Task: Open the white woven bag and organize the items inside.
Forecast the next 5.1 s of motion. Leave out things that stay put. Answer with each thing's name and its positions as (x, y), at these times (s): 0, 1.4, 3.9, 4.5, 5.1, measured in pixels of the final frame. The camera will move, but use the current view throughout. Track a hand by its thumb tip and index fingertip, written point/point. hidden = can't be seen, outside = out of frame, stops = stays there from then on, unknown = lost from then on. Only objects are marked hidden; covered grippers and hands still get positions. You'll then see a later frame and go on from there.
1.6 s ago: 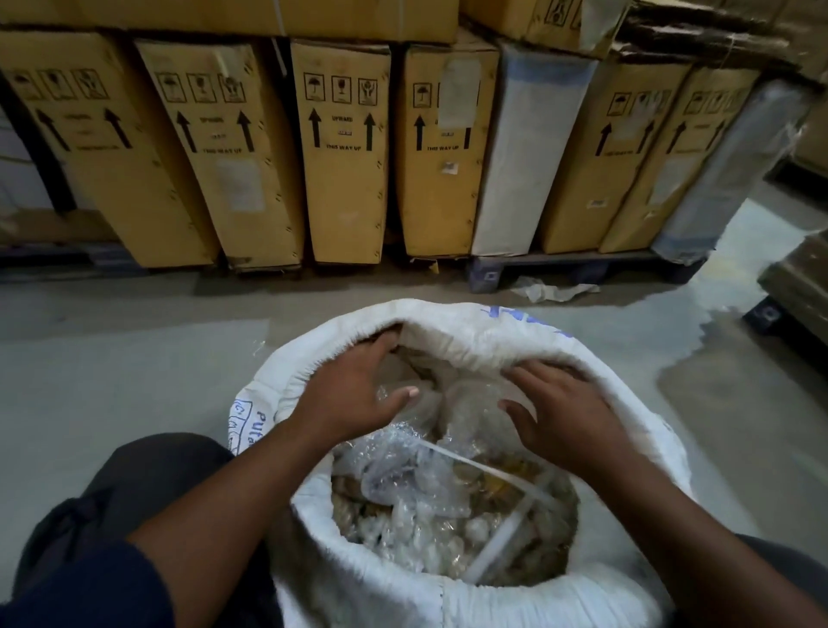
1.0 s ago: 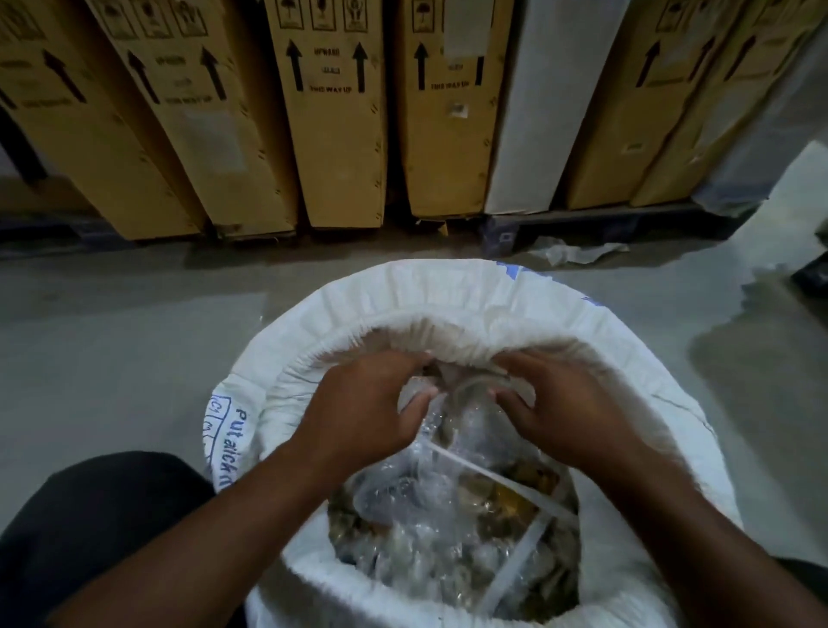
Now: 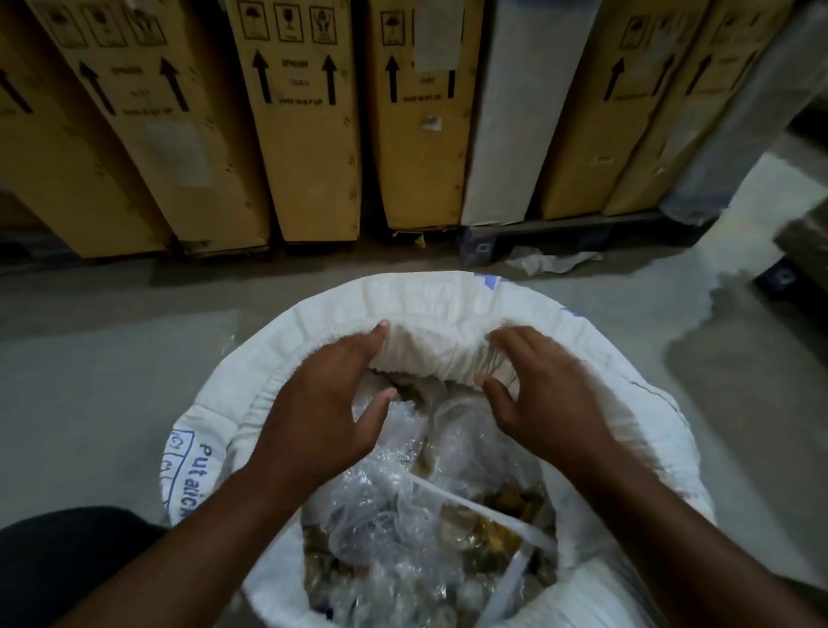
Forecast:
white woven sack: (437, 460) (417, 421) (457, 480) (449, 457) (453, 419)
left hand: (391, 394)/(382, 321) (342, 382)/(341, 317) (369, 556)/(354, 518) (387, 353)/(337, 279) (341, 328)/(321, 262)
right hand: (483, 379)/(491, 336) (469, 371)/(486, 316) (457, 557)/(475, 568) (537, 328)/(551, 292) (538, 336)/(581, 258)

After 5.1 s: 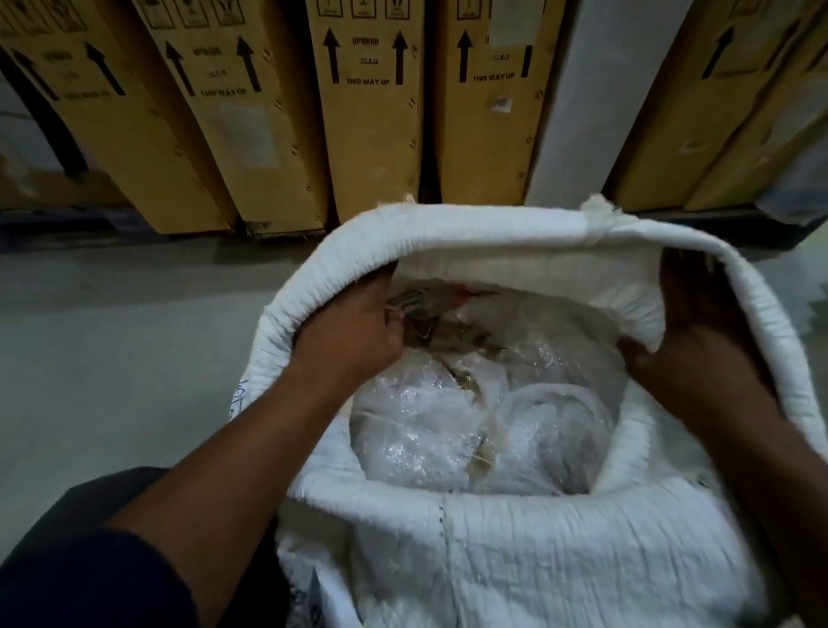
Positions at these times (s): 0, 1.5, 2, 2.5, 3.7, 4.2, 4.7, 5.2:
white woven sack: (517, 421) (492, 484) (493, 514) (494, 551) (485, 468) (484, 453) (483, 436) (483, 428)
right hand: (619, 338)/(683, 251) (638, 573)/(611, 502) unknown

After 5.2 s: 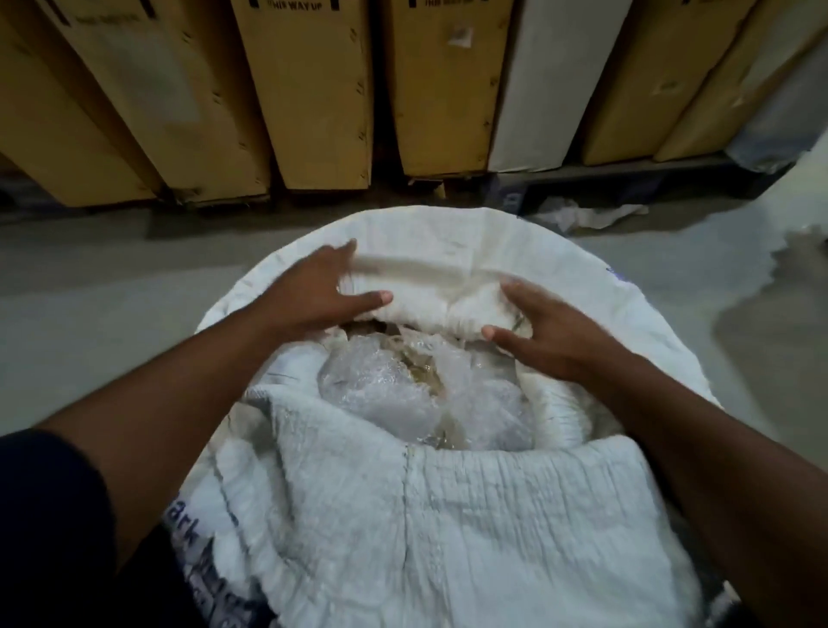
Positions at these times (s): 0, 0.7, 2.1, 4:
white woven sack: (446, 421) (448, 417) (449, 480) hidden
left hand: (392, 297)/(353, 233) (367, 307)/(347, 239) (349, 552)/(329, 373) unknown
right hand: (486, 327)/(506, 277) (524, 313)/(529, 243) (572, 586)/(530, 427) unknown

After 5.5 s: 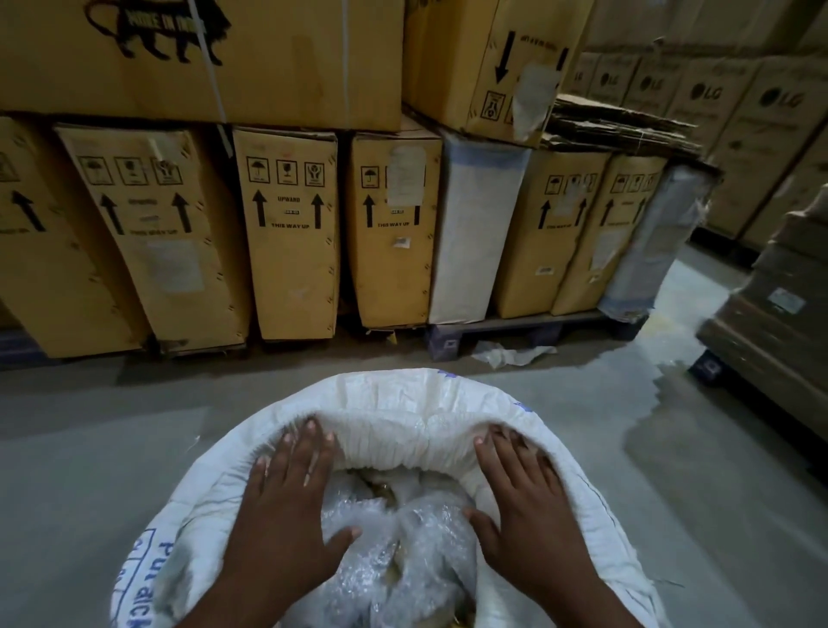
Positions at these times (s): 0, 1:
white woven sack: (395, 518) (416, 620)
left hand: (356, 540)/(327, 443) outside
right hand: (467, 514)/(481, 440) outside/(500, 626)

